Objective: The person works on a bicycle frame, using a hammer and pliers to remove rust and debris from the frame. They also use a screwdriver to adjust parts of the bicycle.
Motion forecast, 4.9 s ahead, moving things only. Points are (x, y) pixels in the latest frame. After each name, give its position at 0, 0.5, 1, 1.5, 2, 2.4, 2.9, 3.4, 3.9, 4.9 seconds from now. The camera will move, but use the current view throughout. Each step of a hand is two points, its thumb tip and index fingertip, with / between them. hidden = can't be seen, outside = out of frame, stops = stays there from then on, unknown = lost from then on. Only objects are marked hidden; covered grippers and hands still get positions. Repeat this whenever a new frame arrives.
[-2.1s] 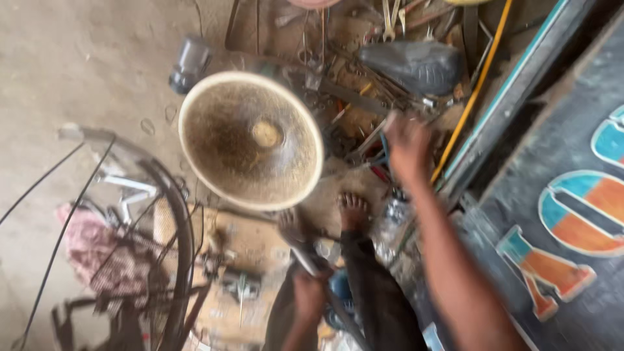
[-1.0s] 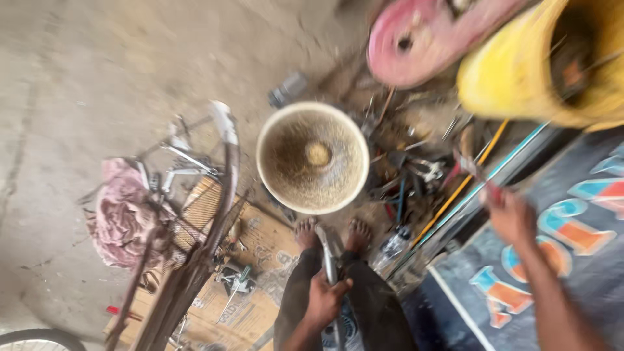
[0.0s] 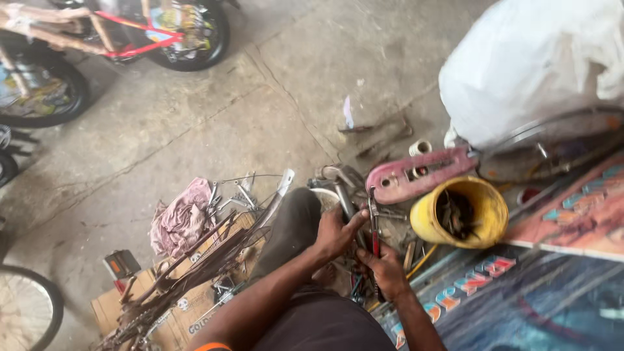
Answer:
steel claw hammer: (350, 213) (350, 120) (283, 5) (149, 11) (54, 72) (7, 123) (13, 196) (22, 204) (8, 232) (107, 268)
red-handled pliers: (374, 234) (370, 133) (297, 2) (159, 6) (63, 65) (10, 113) (17, 197) (21, 192) (7, 225) (113, 267)
thick metal punch: hidden hidden (258, 66) (196, 93) (125, 123) (91, 160) (140, 177) (120, 172) (98, 191) (92, 289)
left hand: (366, 212)/(358, 211) (355, 114)/(355, 123) (255, 53)/(259, 53) (177, 90)/(184, 89) (114, 127)/(116, 122) (79, 155)/(88, 156) (123, 171)/(145, 178) (94, 175)/(129, 173) (80, 186)/(98, 188) (97, 281)/(96, 297)
right hand: (360, 249)/(355, 242) (358, 151)/(359, 152) (299, 22)/(303, 24) (177, 6)/(182, 2) (80, 53)/(83, 50) (26, 96)/(29, 92) (12, 175)/(15, 173) (9, 184)/(11, 201) outside (99, 258)/(97, 255)

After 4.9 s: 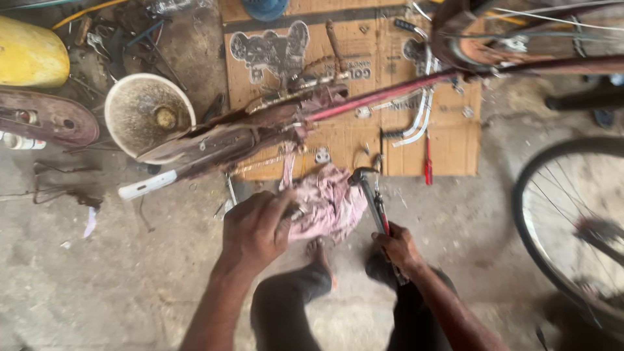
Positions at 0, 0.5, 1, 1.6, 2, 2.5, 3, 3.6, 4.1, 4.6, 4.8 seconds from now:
steel claw hammer: (376, 216) (353, 187) (341, 171) (352, 174) (354, 185) (366, 174) (426, 192) (428, 184) (408, 176) (388, 171) (384, 172)
red-handled pliers: (381, 213) (359, 183) (348, 158) (366, 161) (377, 169) (357, 175) stops
thick metal punch: (291, 208) (297, 195) (274, 179) (309, 176) (309, 141) (321, 130) hidden hidden (339, 159) (297, 122) (301, 110)
left hand: (283, 215)/(286, 193) (280, 198)/(284, 184) (285, 176)/(280, 165) (310, 182)/(309, 169) (322, 136)/(328, 125) (328, 146)/(328, 135) (331, 195)/(350, 194) (338, 159)/(333, 153) (345, 161)/(346, 156) (314, 130)/(317, 117) (320, 115)/(319, 105)
right hand: (375, 234)/(379, 240) (347, 194)/(348, 197) (338, 181)/(338, 183) (349, 176)/(351, 181) (347, 173)/(347, 178) (355, 194)/(364, 176) (420, 179)/(435, 162) (403, 201)/(411, 184) (392, 186)/(403, 168) (378, 170)/(391, 150) (374, 171)/(384, 155)

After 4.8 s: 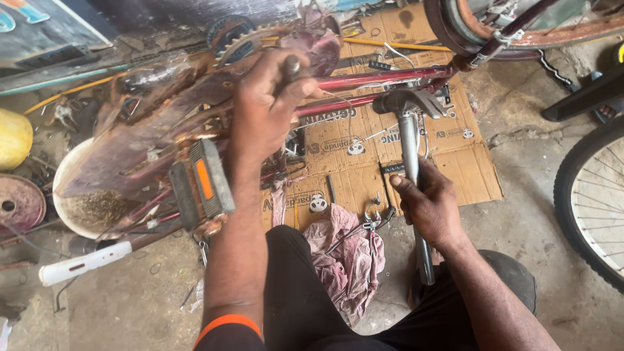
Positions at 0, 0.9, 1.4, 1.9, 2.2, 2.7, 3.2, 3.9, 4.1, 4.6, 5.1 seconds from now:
steel claw hammer: (411, 166) (404, 171) (497, 102) (494, 102) (403, 122) (373, 157) (345, 198) (333, 221) stops
thick metal punch: (289, 71) (304, 82) (307, 83) (269, 146) (343, 204) hidden hidden hidden hidden hidden hidden
pedal with rusty crank arm: (201, 182) (201, 182) (201, 182) (201, 182) (201, 182) (201, 182) (201, 182) (223, 188) (259, 182) (221, 193) (208, 185)
rusty maroon bicycle frame: (234, 107) (234, 107) (234, 107) (234, 107) (234, 107) (234, 107) (260, 110) stops
left hand: (315, 76)/(312, 62) (326, 99)/(323, 71) (324, 99)/(322, 87) (285, 128)/(281, 114) (345, 205)/(343, 191) (215, 182)/(218, 178) (227, 113)/(220, 112) (221, 119)/(219, 119) (223, 118)/(218, 119) (226, 115)/(223, 119) (222, 120)/(220, 121)
right hand: (394, 179)/(401, 161) (390, 193)/(406, 155) (447, 141)/(456, 88) (457, 129)/(474, 74) (397, 153)/(415, 96) (365, 158)/(382, 130) (334, 180)/(346, 166) (267, 153)/(278, 155) (293, 155)/(295, 152) (280, 151)/(261, 159) (243, 214)/(246, 195)

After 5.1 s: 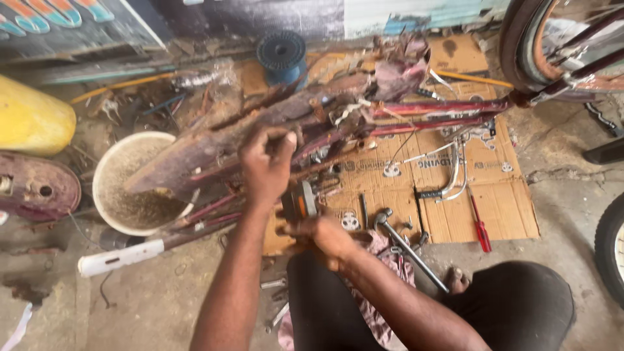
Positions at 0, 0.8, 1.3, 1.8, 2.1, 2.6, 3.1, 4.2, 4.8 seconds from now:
pedal with rusty crank arm: (301, 202) (298, 214) (386, 183) (320, 195) (296, 220) (362, 194) (368, 249) hidden (351, 219)
rusty maroon bicycle frame: (327, 125) (332, 121) (334, 123) (330, 118) (335, 122) (333, 122) (333, 120) (322, 145) (321, 142)
left hand: (292, 134)/(289, 135) (297, 131)/(299, 132) (296, 130)/(298, 130) (297, 132)/(298, 126) (290, 128)/(291, 123) (308, 130)/(302, 120) (305, 128)/(301, 121) (292, 140)/(289, 138) (286, 151)/(280, 150)
right hand: (293, 227)/(292, 207) (311, 239)/(287, 223) (383, 208)/(389, 177) (364, 216)/(311, 196) (309, 244)/(304, 234) (354, 215)/(347, 212) (364, 249)/(364, 242) (372, 223)/(370, 223) (363, 209)/(364, 208)

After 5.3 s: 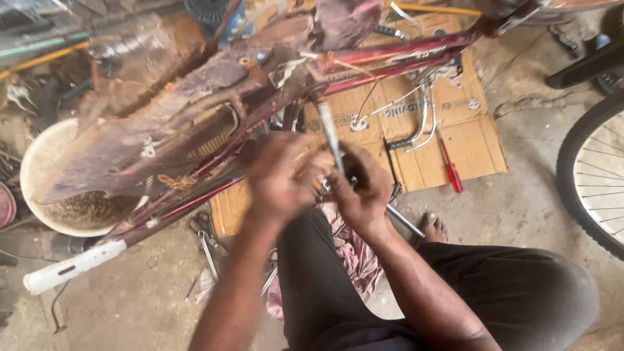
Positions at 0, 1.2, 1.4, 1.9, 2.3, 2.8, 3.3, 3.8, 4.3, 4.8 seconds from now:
steel claw hammer: (402, 219) (377, 205) (372, 200) (470, 144) (454, 168) (440, 169) (421, 168) (422, 160) (455, 150) (475, 146)
thin steel rod punch: (331, 137) (339, 92) (343, 97) hidden hidden hidden (409, 92) (405, 87) (406, 82) (410, 77)
left hand: (316, 153)/(302, 136) (404, 121)/(414, 104) (406, 117)/(406, 108) (393, 100)/(392, 98) (395, 94)/(398, 87) (391, 95)/(396, 85) (390, 86)/(385, 82) (390, 85)/(378, 86) (390, 83)/(387, 75) (397, 76)/(391, 72)
right hand: (332, 166)/(348, 139) (365, 199)/(376, 193) (360, 198)/(366, 201) (453, 160)/(445, 149) (438, 161)/(438, 167) (422, 163)/(424, 169) (409, 165)/(412, 167) (408, 161)/(412, 163) (428, 147)/(433, 153) (443, 140)/(448, 146)

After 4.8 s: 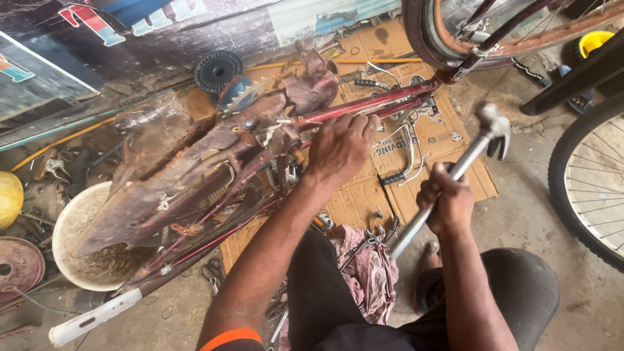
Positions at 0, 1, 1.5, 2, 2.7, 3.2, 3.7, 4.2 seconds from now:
steel claw hammer: (452, 175) (412, 171) (374, 220) (357, 253) stops
rusty maroon bicycle frame: (265, 139) (265, 139) (265, 139) (265, 139) (260, 143) (256, 148) stops
left hand: (374, 124)/(370, 120) (358, 117)/(361, 107) (355, 199)/(363, 189) (323, 214)/(322, 210) (252, 156)/(249, 148) (257, 161)/(262, 152) stops
right hand: (426, 172)/(431, 177) (393, 179)/(403, 176) (361, 204)/(370, 205) (290, 128)/(285, 152) (285, 158)/(295, 146) (299, 136)/(284, 159) (308, 132)/(289, 161) (318, 136)/(294, 162)

